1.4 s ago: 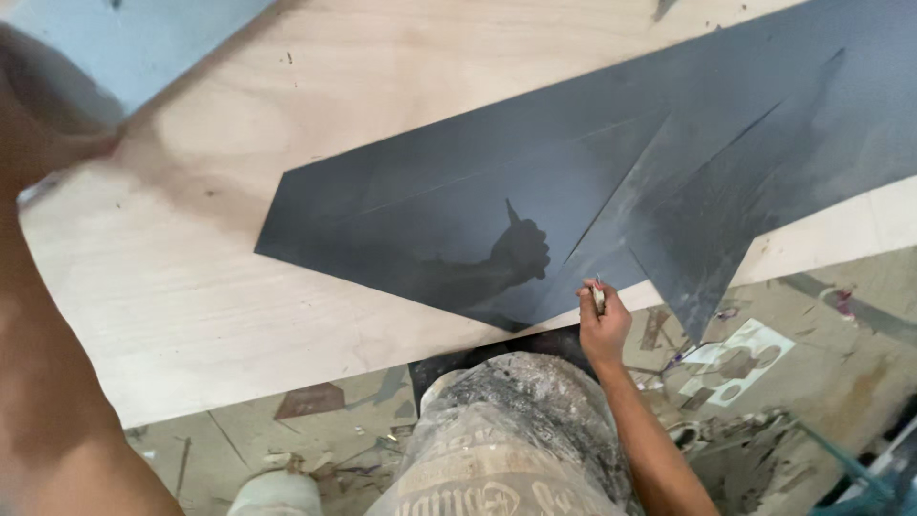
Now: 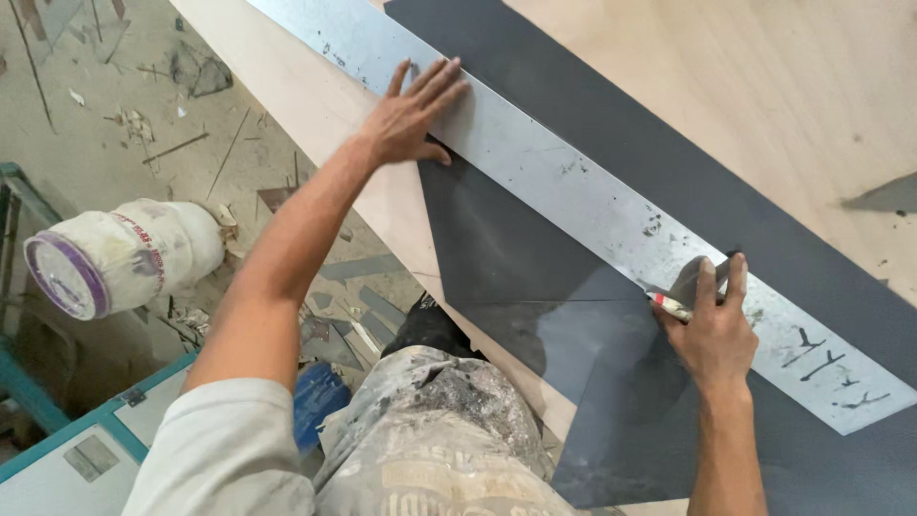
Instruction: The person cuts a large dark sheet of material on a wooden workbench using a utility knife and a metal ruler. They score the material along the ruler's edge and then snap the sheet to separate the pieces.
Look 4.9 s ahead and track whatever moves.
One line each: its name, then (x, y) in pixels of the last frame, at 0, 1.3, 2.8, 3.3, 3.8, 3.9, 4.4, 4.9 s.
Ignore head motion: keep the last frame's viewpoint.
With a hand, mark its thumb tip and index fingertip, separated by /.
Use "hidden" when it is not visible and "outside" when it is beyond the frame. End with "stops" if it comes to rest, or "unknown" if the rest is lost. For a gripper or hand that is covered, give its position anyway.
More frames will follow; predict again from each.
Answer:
long metal ruler: (523, 165) (515, 177) (429, 99) (430, 93) (446, 121) (453, 126) (504, 193) (529, 206)
red taped utility knife: (676, 308) (671, 339) hidden hidden hidden hidden (698, 365) (722, 385)
left hand: (449, 166)/(469, 71) (425, 149)/(444, 96) (461, 168)/(483, 105) (461, 164)/(482, 104) (457, 165)/(479, 105) (456, 167)/(479, 106) (425, 174)/(454, 118) (404, 166)/(432, 107)
right hand: (652, 305)/(707, 261) (646, 325)/(702, 295) unknown

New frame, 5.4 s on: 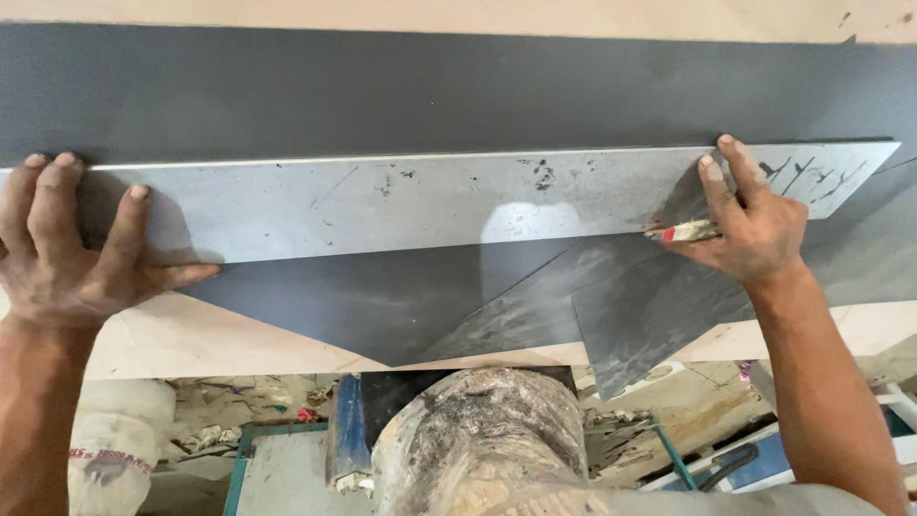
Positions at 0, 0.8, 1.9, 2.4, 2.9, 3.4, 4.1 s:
long metal ruler: (380, 204) (366, 204) (318, 133) (343, 129) (289, 134) (301, 135) (303, 147)
red taped utility knife: (693, 231) (689, 222) (683, 162) (719, 128) outside (1, 26) hidden
left hand: (207, 265)/(144, 184) (222, 258)/(159, 180) (175, 120)/(122, 159) (209, 126)/(167, 158) (228, 112)/(181, 147) (240, 102)/(187, 141) (223, 113)/(179, 146)
right hand: (652, 224)/(706, 156) (657, 234)/(700, 153) (647, 177)/(700, 96) (677, 141)/(722, 81) (6, 38)/(42, 24) (9, 42)/outside (36, 69)/(55, 30)

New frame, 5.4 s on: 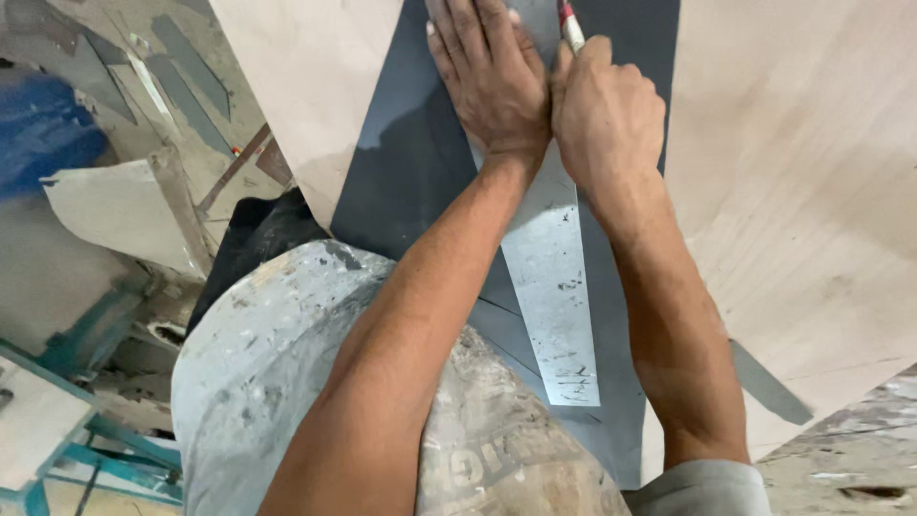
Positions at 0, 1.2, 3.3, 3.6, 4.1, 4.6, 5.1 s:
long metal ruler: (523, 158) (535, 188) (548, 287) (547, 310) (542, 315) (546, 319) (542, 286)
red taped utility knife: (575, 36) (603, 243) (604, 317) (592, 306) (577, 300) (595, 342) (630, 293)
left hand: (509, 20)/outside (546, 83)/(508, 34) (561, 216)/(540, 190) (560, 254)/(548, 231) (556, 262)/(543, 240) (559, 267)/(548, 247) (559, 264)/(547, 238)
right hand: (564, 71)/(591, 93) (571, 234)/(594, 261) (574, 307)/(599, 328) (586, 310)/(593, 325) (569, 310)/(585, 324) (584, 341)/(594, 355) (612, 293)/(648, 298)

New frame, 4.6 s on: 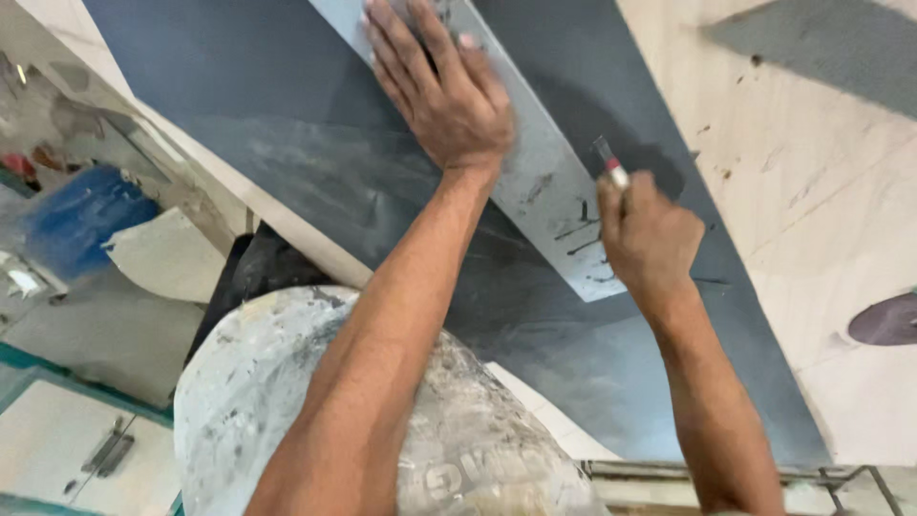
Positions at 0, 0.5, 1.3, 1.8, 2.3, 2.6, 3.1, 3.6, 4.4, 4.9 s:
long metal ruler: (487, 129) (466, 84) (448, 46) (445, 32) (430, 7) outside outside outside outside (461, 60)
red taped utility knife: (619, 178) (603, 34) (602, 16) (590, 21) outside outside outside outside outside outside
large dark gray sheet: (502, 236) (502, 236) (477, 191) (479, 188) (465, 174) (462, 164) (455, 156) (443, 155) (431, 159) (483, 197)
left hand: (465, 29)/outside (475, 36)/outside (492, 29)/outside (489, 26)/outside (496, 32)/outside (502, 33)/outside (523, 38)/outside (533, 42)/outside (513, 31)/outside (491, 36)/outside
right hand: (601, 182)/(626, 199) (585, 54)/(641, 21) (561, 68)/(634, 28) (556, 57)/(629, 18) outside outside outside outside outside (724, 4)/outside

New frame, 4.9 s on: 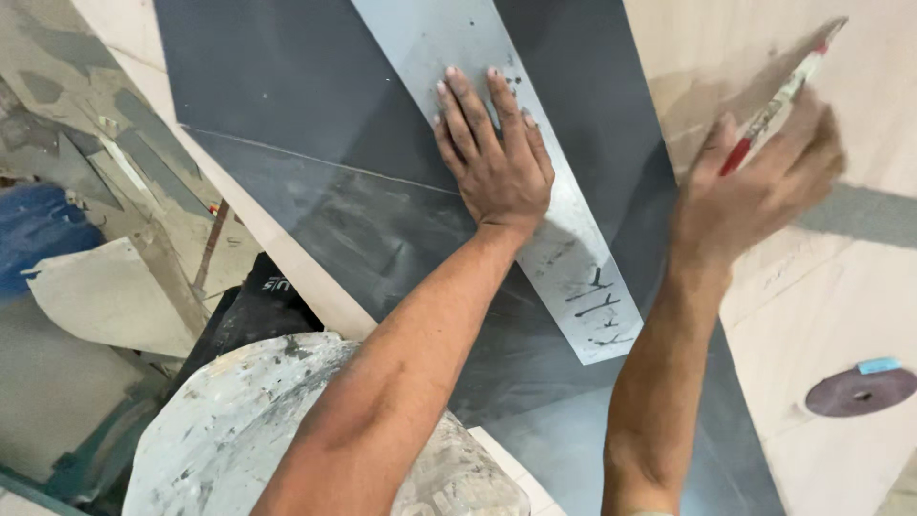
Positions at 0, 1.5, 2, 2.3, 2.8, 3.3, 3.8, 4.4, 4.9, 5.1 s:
long metal ruler: (494, 136) (464, 113) (416, 52) (408, 49) (414, 51) (407, 43) (395, 29) (401, 35) (397, 22) (398, 24)
red taped utility knife: (778, 103) (809, 152) stops
large dark gray sheet: (502, 258) (502, 258) (502, 258) (502, 258) (502, 258) (495, 239) (504, 240) (540, 253) (548, 251) (557, 255)
left hand: (523, 121)/(488, 71) (510, 124)/(474, 74) (502, 135)/(465, 83) (487, 176)/(453, 95) (433, 163)/(458, 110) (591, 209)/(635, 202) (580, 211)/(656, 200) (599, 208)/(648, 211) (601, 214)/(654, 218) (597, 226)/(648, 222)
right hand: (717, 127)/(781, 101) (535, 252)/(585, 248) (542, 253)/(592, 256) (503, 250)/(547, 247) (471, 242)/(515, 235) (483, 245)/(513, 238) (470, 239)/(513, 232) (465, 236)/(509, 228) stops

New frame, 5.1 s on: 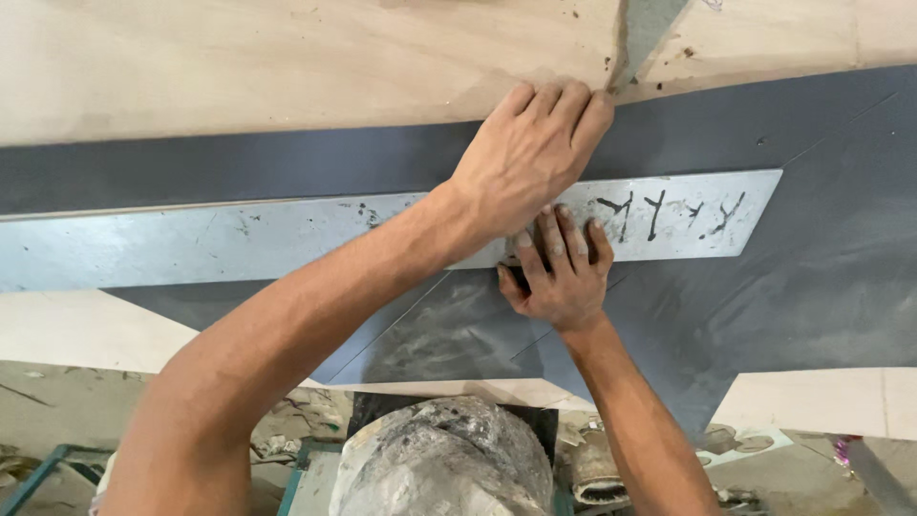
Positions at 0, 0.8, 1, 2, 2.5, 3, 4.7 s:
long metal ruler: (308, 236) (310, 236) (304, 233) (334, 229) (348, 218) (397, 211) (518, 207)
red taped utility knife: outside outside outside outside (607, 114) (670, 195) (588, 174)
large dark gray sheet: (487, 272) (519, 280) (530, 289) (486, 297) stops
left hand: (569, 144)/(595, 90) (557, 186)/(592, 131) (559, 183)/(592, 129) (482, 232)/(471, 188) (516, 262)/(509, 183) (504, 260)/(497, 189) (472, 121)/(443, 131)
right hand: (502, 264)/(521, 225) (497, 262)/(517, 233) (499, 256)/(517, 230) (559, 205)/(553, 194) unknown

